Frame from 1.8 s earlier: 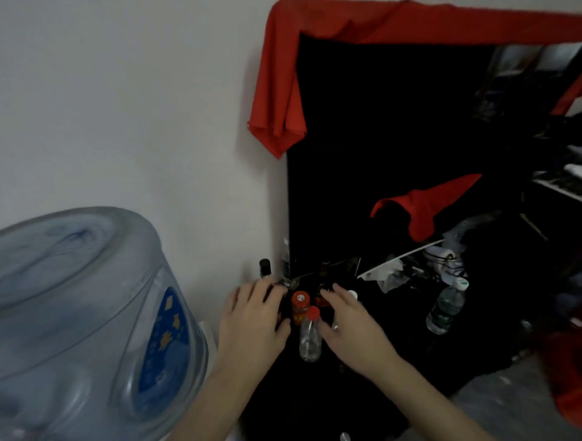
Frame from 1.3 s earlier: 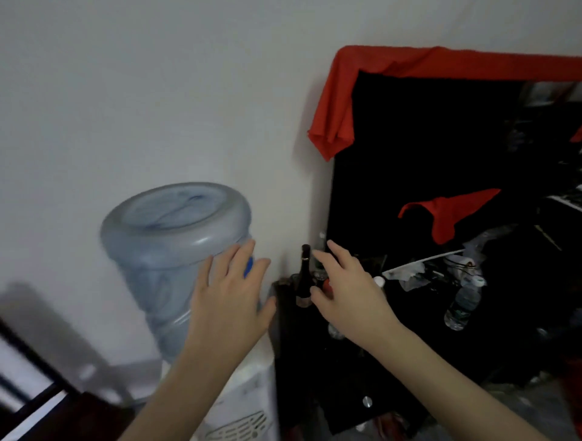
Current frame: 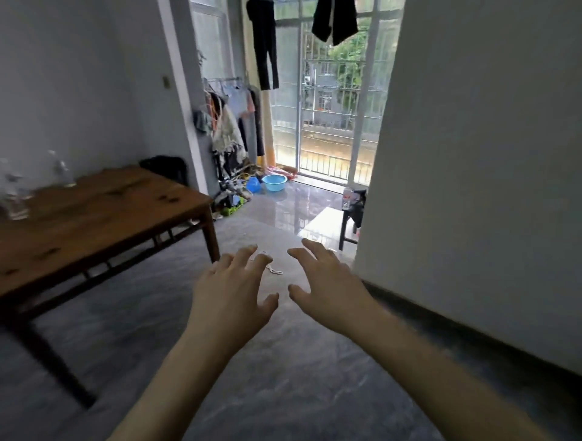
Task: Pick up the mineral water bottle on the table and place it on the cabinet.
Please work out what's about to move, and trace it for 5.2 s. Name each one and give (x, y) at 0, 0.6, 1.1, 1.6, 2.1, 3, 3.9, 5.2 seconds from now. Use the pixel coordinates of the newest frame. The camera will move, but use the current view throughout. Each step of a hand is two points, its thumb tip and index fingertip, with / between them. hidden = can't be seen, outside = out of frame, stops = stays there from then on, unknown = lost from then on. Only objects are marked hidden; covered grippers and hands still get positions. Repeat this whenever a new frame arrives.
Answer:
left hand: (282, 288)/(274, 247) (86, 261)/(71, 232) (152, 201)/(141, 184) (202, 170)/(197, 158) (223, 149)/(220, 140) (233, 130)/(228, 125) (187, 124)/(178, 120) (125, 131)/(114, 130)
right hand: (286, 283)/(286, 244) (136, 255)/(137, 225) (191, 192)/(194, 175) (226, 165)/(230, 154) (241, 145)/(245, 137) (248, 126)/(247, 121) (199, 120)/(194, 117) (123, 128)/(112, 127)

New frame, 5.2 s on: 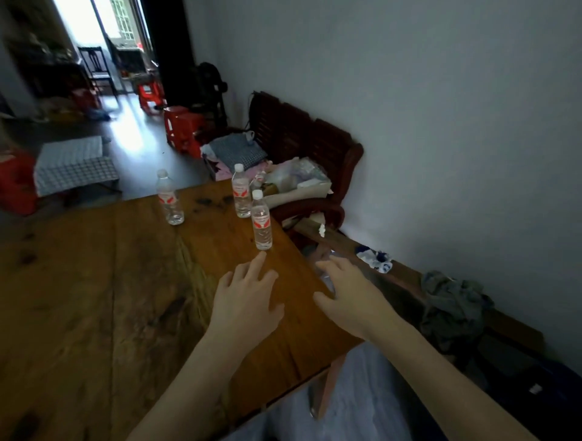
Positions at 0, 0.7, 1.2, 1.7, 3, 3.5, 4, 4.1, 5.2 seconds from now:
clear water bottle with white cap and red-white label: (261, 222) (261, 222) (261, 222) (260, 220) (262, 196) (272, 190) (328, 216) (353, 227) hidden
left hand: (288, 299)/(281, 266) (275, 253)/(268, 238) (264, 249)/(254, 238) (272, 227)/(255, 208) (271, 196)/(257, 179) (281, 193)/(272, 171) (333, 221)/(338, 194) (358, 233)/(367, 205) unknown
right hand: (312, 289)/(315, 257) (291, 246)/(291, 231) (279, 248)/(279, 236) (275, 244)/(274, 237) (278, 222)/(264, 239) (297, 220)/(275, 237) (364, 264)/(326, 276) (388, 283)/(348, 291) unknown

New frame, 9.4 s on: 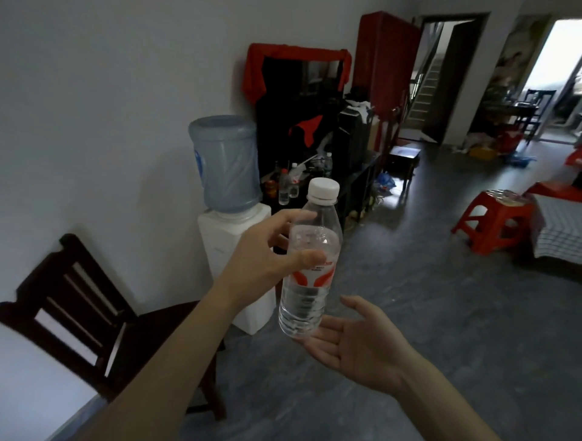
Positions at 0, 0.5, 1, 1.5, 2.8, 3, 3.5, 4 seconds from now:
clear water bottle with white cap and red-white label: (310, 261) (348, 177) (336, 151) (330, 128) (282, 161) (280, 166) (276, 183) (273, 187)
left hand: (322, 254)/(317, 215) (355, 167)/(349, 155) (339, 144)/(334, 137) (333, 123)/(330, 120) (287, 163)/(276, 158) (286, 168)/(275, 163) (281, 185)/(271, 179) (278, 189)/(269, 183)
right hand: (334, 300)/(300, 323) (361, 211)/(339, 229) (350, 179)/(334, 191) (345, 157)/(333, 163) (288, 175)/(287, 184) (285, 181)/(284, 190) (283, 192)/(281, 198) (281, 194)/(279, 199)

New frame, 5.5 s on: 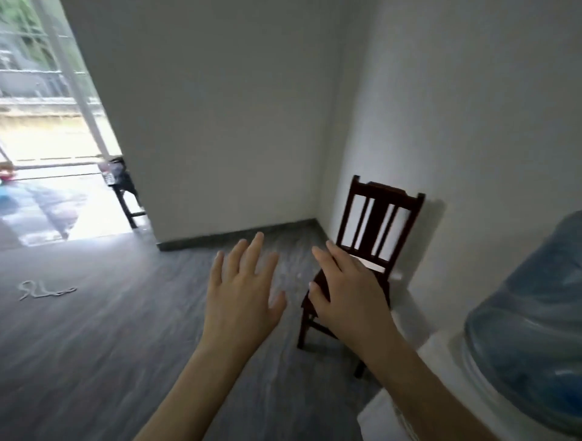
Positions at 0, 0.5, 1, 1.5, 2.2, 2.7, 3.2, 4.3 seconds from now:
left hand: (275, 312)/(267, 271) (162, 250)/(126, 215) (140, 207)/(105, 178) (68, 162)/(35, 137) (56, 136)/(32, 122) (44, 118)/(21, 107) (11, 106)/outside outside
right hand: (311, 285)/(318, 252) (189, 234)/(186, 198) (159, 199)/(158, 170) (93, 155)/(91, 136) (69, 132)/(62, 118) (57, 114)/(47, 103) (19, 103)/(8, 94) outside

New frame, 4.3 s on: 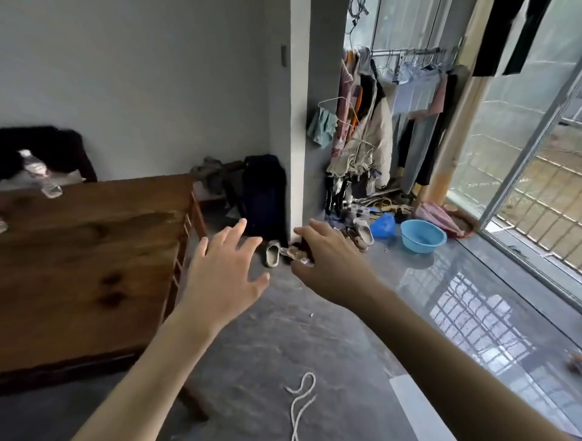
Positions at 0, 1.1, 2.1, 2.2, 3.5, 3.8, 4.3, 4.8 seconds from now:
left hand: (272, 270)/(261, 232) (220, 170)/(210, 156) (212, 133)/(201, 125) (208, 133)/(197, 127) (131, 151)/(114, 153) (127, 156)/(110, 159) (106, 170)/(90, 173) (78, 188)/(59, 191)
right hand: (293, 261)/(296, 226) (235, 160)/(233, 149) (224, 134)/(219, 129) (220, 134)/(215, 130) (133, 151)/(122, 153) (131, 159)/(120, 162) (109, 168)/(99, 170) (89, 180)/(80, 181)

